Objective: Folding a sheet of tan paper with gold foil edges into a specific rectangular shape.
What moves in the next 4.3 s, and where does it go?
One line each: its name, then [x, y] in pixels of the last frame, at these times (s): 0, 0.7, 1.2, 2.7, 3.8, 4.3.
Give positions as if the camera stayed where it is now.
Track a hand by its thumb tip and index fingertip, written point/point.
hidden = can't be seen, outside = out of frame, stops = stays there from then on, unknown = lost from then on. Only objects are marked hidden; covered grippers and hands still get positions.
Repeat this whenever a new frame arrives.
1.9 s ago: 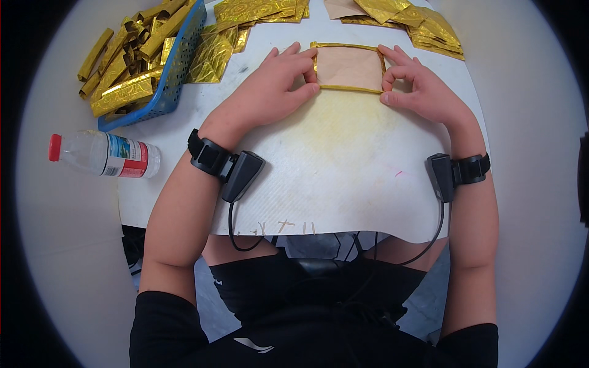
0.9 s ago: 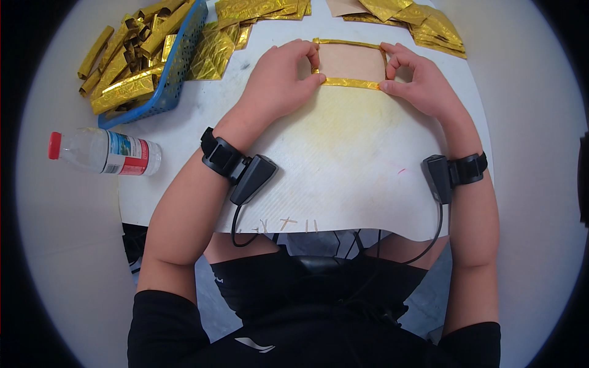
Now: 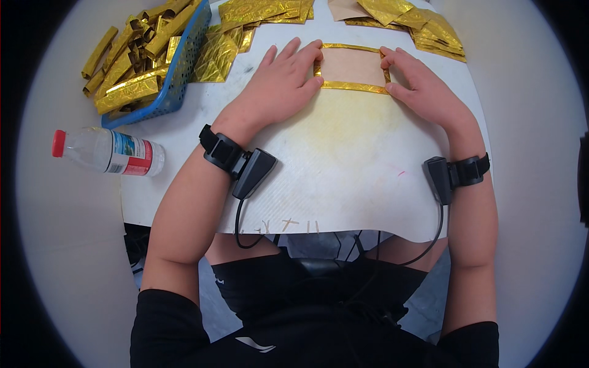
left hand: [317, 79]/[315, 60] [316, 86]/[313, 82] [320, 93]/[315, 83] [324, 97]/[322, 85] [323, 85]/[320, 80] [318, 77]/[315, 77]
right hand: [390, 85]/[384, 57] [389, 89]/[388, 84] [389, 103]/[386, 92] [399, 102]/[396, 95] [394, 91]/[395, 87] [396, 82]/[399, 81]

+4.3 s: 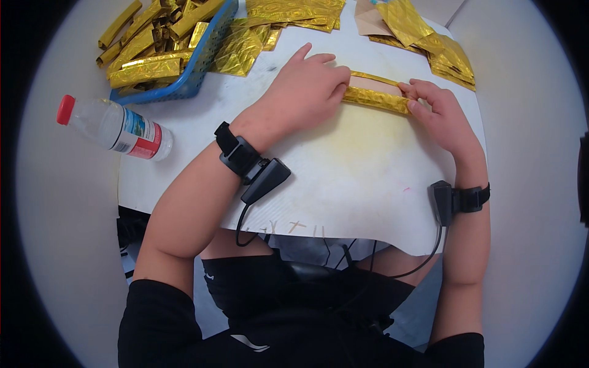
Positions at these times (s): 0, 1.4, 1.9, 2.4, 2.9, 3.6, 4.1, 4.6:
left hand: [338, 87]/[335, 86] [342, 74]/[341, 71] [343, 82]/[341, 78] [343, 79]/[341, 76] [345, 75]/[343, 71] [341, 99]/[334, 89] [344, 94]/[345, 80] [339, 128]/[335, 104]
right hand: [410, 102]/[413, 102] [407, 94]/[409, 90] [407, 97]/[408, 93] [408, 91]/[408, 91] [408, 92]/[410, 92] [409, 116]/[405, 102] [407, 110]/[405, 106] [409, 141]/[416, 125]

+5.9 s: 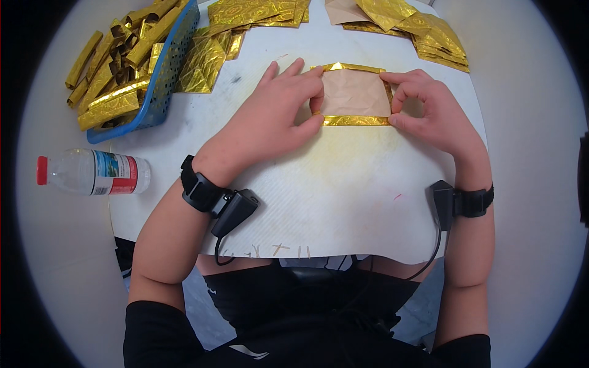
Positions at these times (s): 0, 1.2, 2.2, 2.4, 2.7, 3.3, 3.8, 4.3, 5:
left hand: [314, 118]/[307, 112] [309, 124]/[316, 115] [309, 124]/[315, 113] [311, 122]/[317, 111] [318, 120]/[321, 107] [329, 109]/[323, 101] [323, 110]/[317, 105] [312, 101]/[309, 99] [312, 85]/[309, 82]
right hand: [395, 118]/[399, 114] [399, 127]/[396, 117] [401, 124]/[397, 117] [403, 124]/[403, 126] [402, 121]/[402, 120] [395, 118]/[398, 117] [397, 118]/[396, 108] [397, 104]/[393, 98] [385, 79]/[389, 79]

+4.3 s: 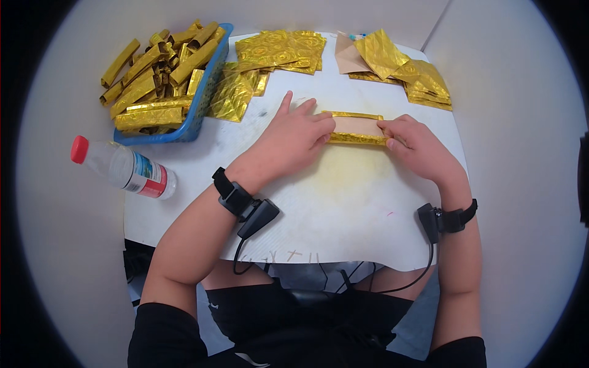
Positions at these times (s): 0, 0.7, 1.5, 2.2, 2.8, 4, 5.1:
tan paper sheet with gold foil edges: [355, 128] [356, 126] [355, 130] [356, 129] [357, 148] [343, 155] [356, 154]
left hand: [323, 137]/[320, 136] [322, 124]/[320, 122] [327, 121]/[328, 115] [326, 123]/[332, 116] [338, 146]/[345, 139] [350, 137]/[344, 138] [360, 134]/[356, 132]
right hand: [390, 141]/[387, 136] [381, 120]/[384, 120] [385, 128]/[386, 124] [386, 125]/[382, 118] [379, 130]/[375, 124] [363, 140]/[362, 149] [352, 154]/[347, 161]

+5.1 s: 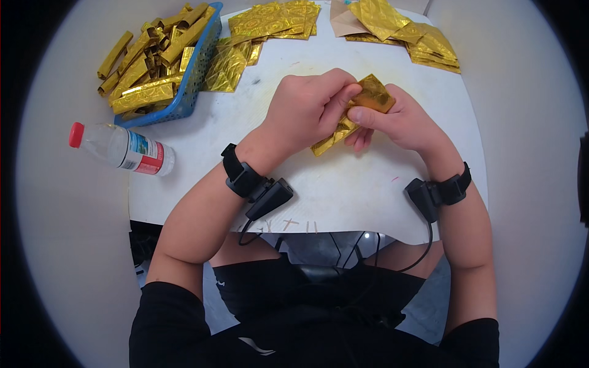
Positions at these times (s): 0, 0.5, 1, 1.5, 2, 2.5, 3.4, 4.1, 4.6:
tan paper sheet with gold foil edges: [352, 113] [352, 96] [350, 89] [346, 87] [345, 90] [342, 87] [347, 111] [355, 112] [367, 109]
left hand: [354, 91]/[351, 90] [343, 71]/[339, 76] [335, 63]/[330, 70] [331, 61]/[327, 67] [328, 63]/[326, 69] [327, 61]/[324, 69] [347, 88]/[344, 91] [343, 110]/[346, 95] [357, 130]/[371, 105]
right hand: [347, 113]/[344, 122] [336, 121]/[343, 144] [329, 133]/[341, 151] [325, 145]/[344, 159] [326, 155]/[342, 168] [323, 148]/[347, 168] [361, 84]/[370, 110] [363, 88]/[380, 102] [372, 84]/[383, 91]

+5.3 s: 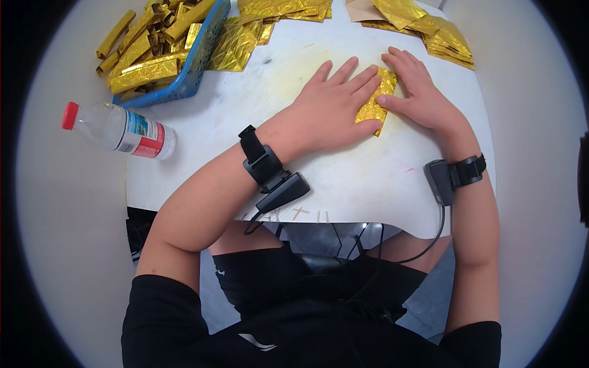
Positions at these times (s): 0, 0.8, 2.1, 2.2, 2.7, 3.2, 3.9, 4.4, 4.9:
tan paper sheet with gold foil edges: [375, 100] [374, 100] [356, 72] [355, 76] [349, 105] [348, 77] [343, 67] [344, 57] [349, 51]
left hand: [374, 122]/[374, 75] [377, 128]/[375, 76] [339, 85]/[340, 71] [341, 86]/[343, 73] [336, 83]/[329, 66] [317, 73]/[336, 41] [327, 60]/[322, 57] [323, 49]/[323, 49] [322, 46]/[323, 48]
right hand: [380, 99]/[384, 56] [394, 73]/[397, 47] [403, 77]/[395, 59] [404, 77]/[396, 59] [407, 72]/[398, 66] [402, 81]/[392, 75] [394, 76]/[388, 71] [393, 77]/[387, 67] [393, 72]/[390, 58]

